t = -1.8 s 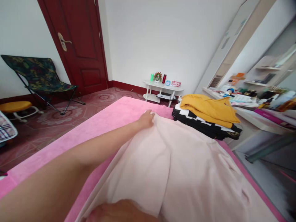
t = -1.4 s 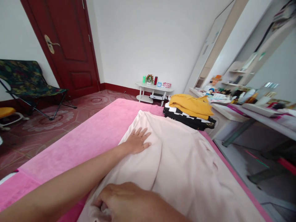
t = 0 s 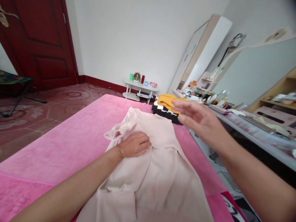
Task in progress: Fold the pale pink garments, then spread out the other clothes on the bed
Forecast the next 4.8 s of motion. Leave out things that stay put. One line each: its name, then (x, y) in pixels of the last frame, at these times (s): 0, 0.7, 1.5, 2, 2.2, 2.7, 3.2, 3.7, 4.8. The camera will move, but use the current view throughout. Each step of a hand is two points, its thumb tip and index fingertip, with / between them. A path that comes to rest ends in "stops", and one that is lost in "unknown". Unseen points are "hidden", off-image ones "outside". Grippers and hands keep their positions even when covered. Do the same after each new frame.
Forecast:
pale pink printed sweatshirt: (148, 163) (146, 162) (141, 159) (140, 153) (139, 151) (138, 148) (137, 150) (138, 152) (133, 152)
left hand: (147, 147)/(151, 144) (138, 131)/(142, 128) (138, 93)/(142, 91) unknown
right hand: (179, 118)/(175, 107) (190, 190)/(187, 172) (159, 174)/(155, 156) (146, 166)/(143, 172) (161, 128)/(161, 123) (147, 120)/(149, 116) (149, 116)/(149, 114) (144, 122)/(146, 117) (145, 131)/(144, 128)

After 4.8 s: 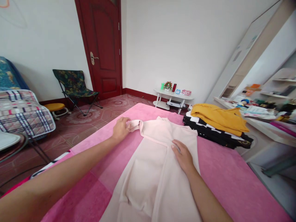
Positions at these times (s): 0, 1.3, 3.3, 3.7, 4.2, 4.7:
pale pink printed sweatshirt: (157, 168) (172, 169) (168, 165) (168, 161) stops
left hand: (131, 125)/(131, 123) (178, 217)/(178, 198) (179, 170)/(184, 162) (178, 169)/(183, 161) (177, 155)/(177, 144) (160, 143)/(163, 143)
right hand: (173, 146)/(172, 142) (190, 145)/(189, 141) (197, 131)/(197, 132) (192, 128)/(193, 129) unknown

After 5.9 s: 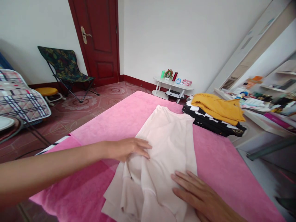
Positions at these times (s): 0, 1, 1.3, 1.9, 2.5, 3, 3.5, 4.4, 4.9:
pale pink printed sweatshirt: (160, 159) (176, 134) (170, 138) (170, 135) (174, 147) (173, 150) (172, 147) (184, 144) (194, 151)
left hand: (132, 154)/(152, 159) (157, 108)/(155, 113) (156, 113)/(156, 113) (164, 111)/(159, 102) (139, 145)/(150, 150) (180, 142)/(181, 133) (165, 135)/(163, 124) (197, 172)/(201, 154) (169, 131)/(170, 134)
right hand: (191, 205)/(174, 190) (204, 124)/(199, 122) (192, 127)/(193, 127) unknown

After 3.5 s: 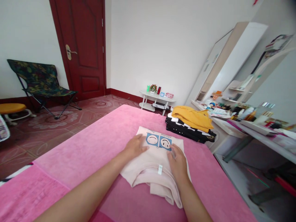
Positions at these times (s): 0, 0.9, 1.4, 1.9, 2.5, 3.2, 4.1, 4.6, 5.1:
pale pink printed sweatshirt: (157, 160) (166, 155) (177, 161) (191, 158) (192, 158) (192, 154) (188, 152) (213, 98) (153, 156)
left hand: (148, 148)/(147, 137) (173, 183)/(178, 164) (152, 143)/(154, 146) (150, 150)/(154, 151) (149, 151)/(154, 152) (150, 151)/(154, 151) (152, 150)/(152, 142) (123, 110)/(128, 104) (111, 148)/(121, 132)
right hand: (170, 151)/(170, 145) (164, 147)/(167, 140) (182, 147)/(181, 148) (204, 134)/(208, 131) (191, 154)/(190, 153) (190, 158)/(194, 151) (186, 113)/(192, 115) unknown

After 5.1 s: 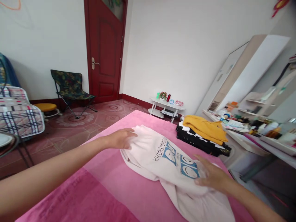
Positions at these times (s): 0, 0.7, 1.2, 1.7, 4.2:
pale pink printed sweatshirt: (166, 162) (145, 140) (124, 133) (125, 135) (121, 134)
mustard yellow top: (206, 129) (206, 129) (200, 126) hidden (147, 170)
left hand: (130, 149)/(137, 136) (125, 145)/(129, 130) (120, 146)/(124, 135) (121, 140)/(122, 132) (125, 196)/(133, 187)
right hand: (200, 179)/(194, 159) (171, 133)/(170, 132) (196, 127)/(199, 126) unknown

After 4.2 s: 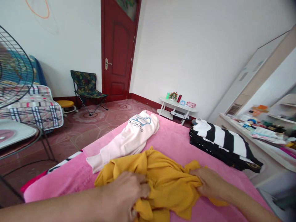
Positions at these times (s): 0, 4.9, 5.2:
mustard yellow top: (160, 180) (129, 161) (129, 161)
black and white striped shirt: (222, 139) (169, 178) (170, 178)
left hand: (135, 208)/(143, 199) (128, 185)/(144, 158) (130, 184)/(136, 178)
right hand: (199, 181)/(191, 177) outside/(218, 194) unknown

